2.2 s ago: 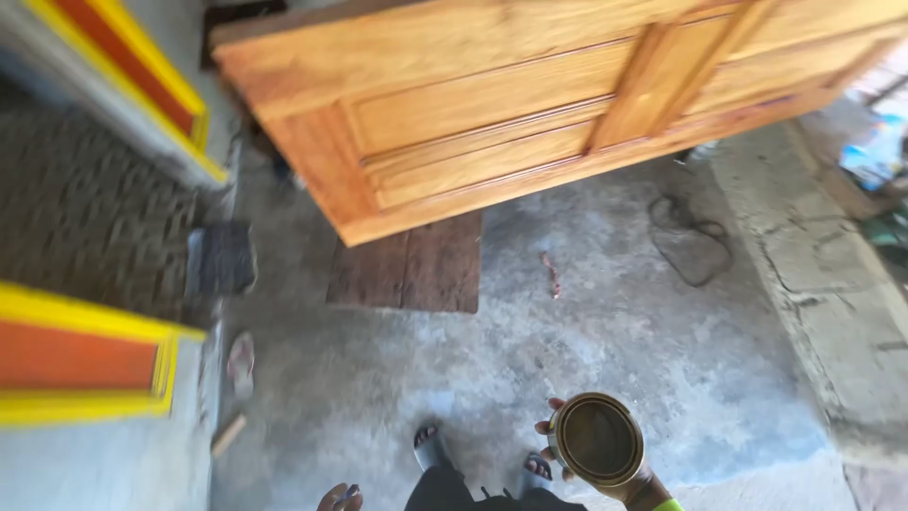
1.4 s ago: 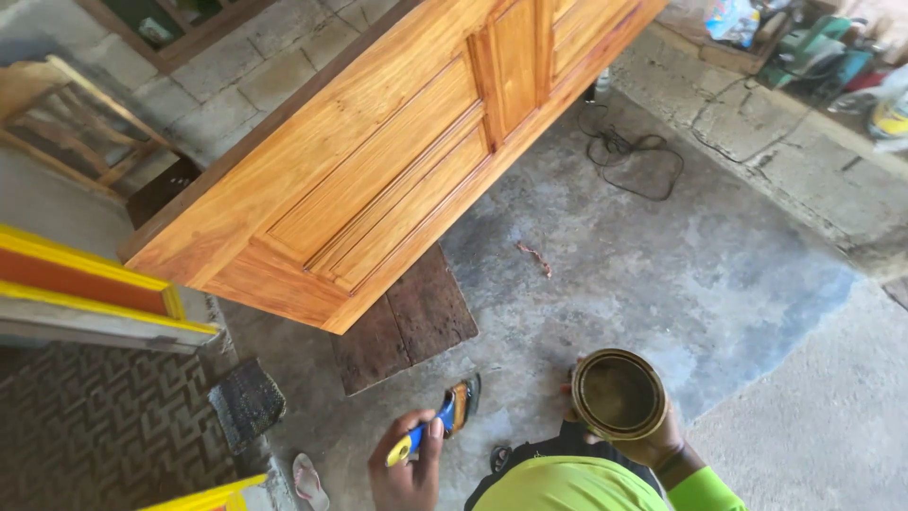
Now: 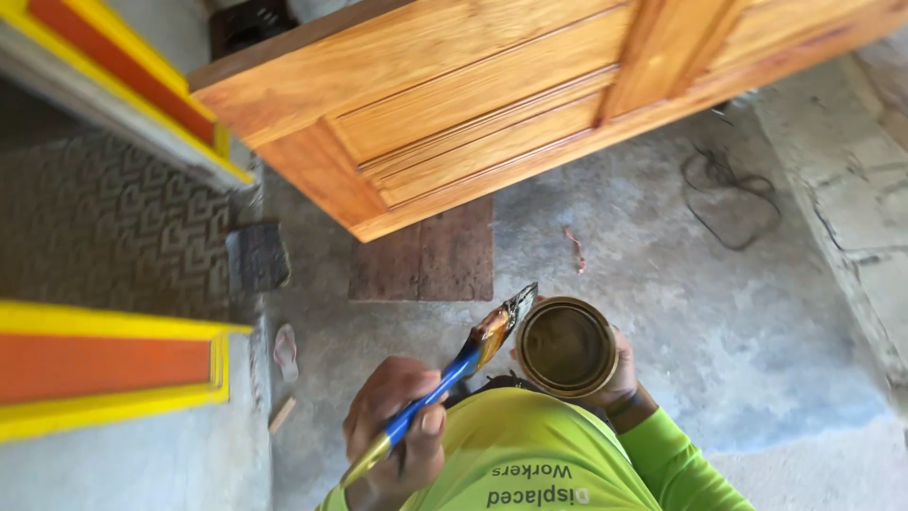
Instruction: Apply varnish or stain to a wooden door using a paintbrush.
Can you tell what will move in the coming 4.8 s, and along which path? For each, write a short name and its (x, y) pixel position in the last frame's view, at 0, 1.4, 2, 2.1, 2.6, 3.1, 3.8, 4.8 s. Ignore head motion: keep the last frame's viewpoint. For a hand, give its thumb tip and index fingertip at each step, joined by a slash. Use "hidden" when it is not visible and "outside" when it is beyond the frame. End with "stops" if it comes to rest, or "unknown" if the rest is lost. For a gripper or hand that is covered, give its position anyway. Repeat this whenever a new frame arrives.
open varnish can: (565, 346) (551, 382) (549, 376) (547, 377) (539, 378) (539, 385) (539, 388) (527, 391)
blue-handled paintbrush: (457, 372) (563, 432) (551, 410) (549, 405) (543, 402) (539, 401) (540, 404) (535, 398)
left hand: (445, 404)/(432, 379) (575, 462)/(574, 435) (567, 422)/(562, 403) (567, 417)/(561, 396) (559, 412)/(555, 390) (555, 413)/(550, 392) (552, 415)/(550, 393) (547, 411)/(541, 391)
right hand: (608, 321)/(549, 308) (598, 358)/(529, 317) (583, 340)/(517, 308) (582, 340)/(516, 308) (575, 343)/(510, 312) (575, 349)/(510, 316) (574, 354)/(508, 321) (564, 358)/(506, 326)

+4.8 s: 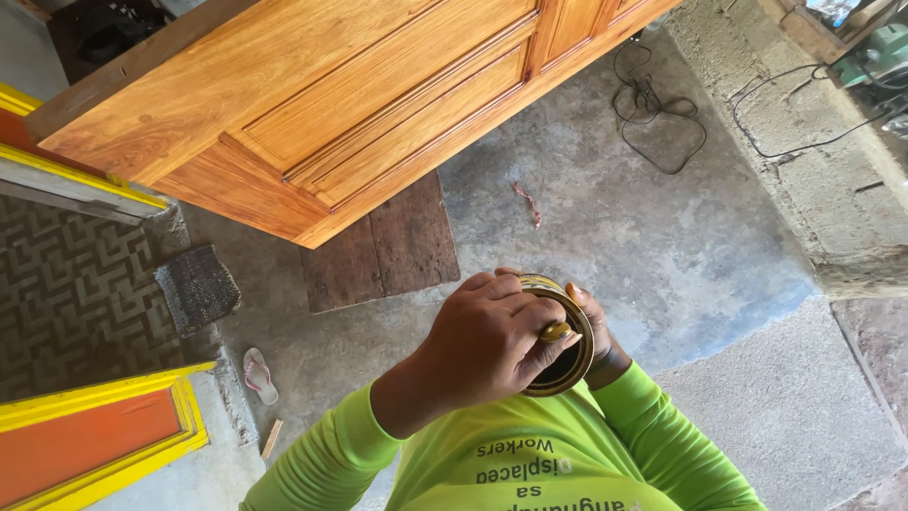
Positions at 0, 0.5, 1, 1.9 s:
open varnish can: (550, 332) (548, 331) (596, 283) (592, 159)
blue-handled paintbrush: (553, 331) (544, 334) (522, 284) (553, 186)
left hand: (571, 340)/(557, 322) (566, 343)/(549, 327) (494, 285)/(498, 279) (506, 216)/(523, 206)
right hand: (574, 282)/(504, 275) (573, 281)/(509, 281) (631, 228)/(552, 239) (602, 114)/(566, 145)

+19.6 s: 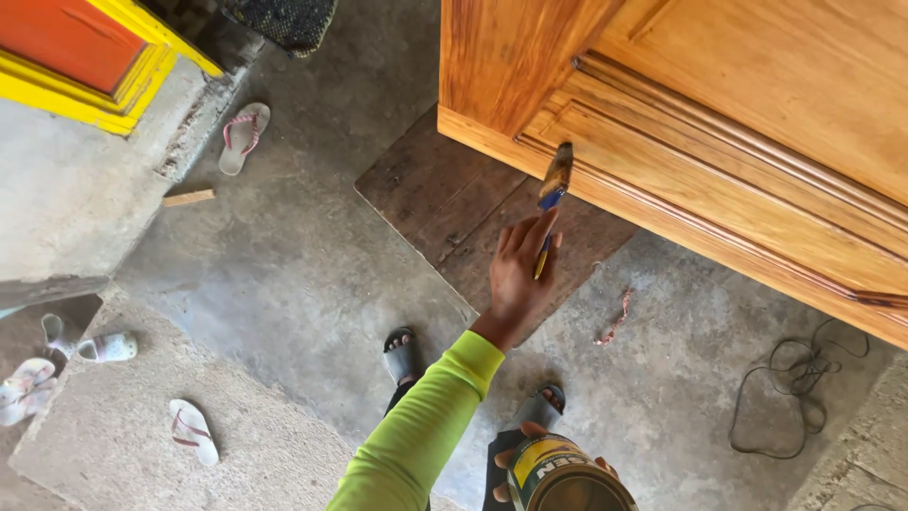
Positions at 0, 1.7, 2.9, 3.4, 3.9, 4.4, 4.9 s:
open varnish can: hidden outside outside outside (582, 460) outside outside
blue-handled paintbrush: (549, 202) outside (191, 290) (298, 356) (431, 182) (737, 102) outside
left hand: (559, 235)/(554, 210) outside (106, 254)/(167, 265) (224, 315)/(274, 331) (418, 145)/(447, 181) (729, 34)/(728, 86) outside

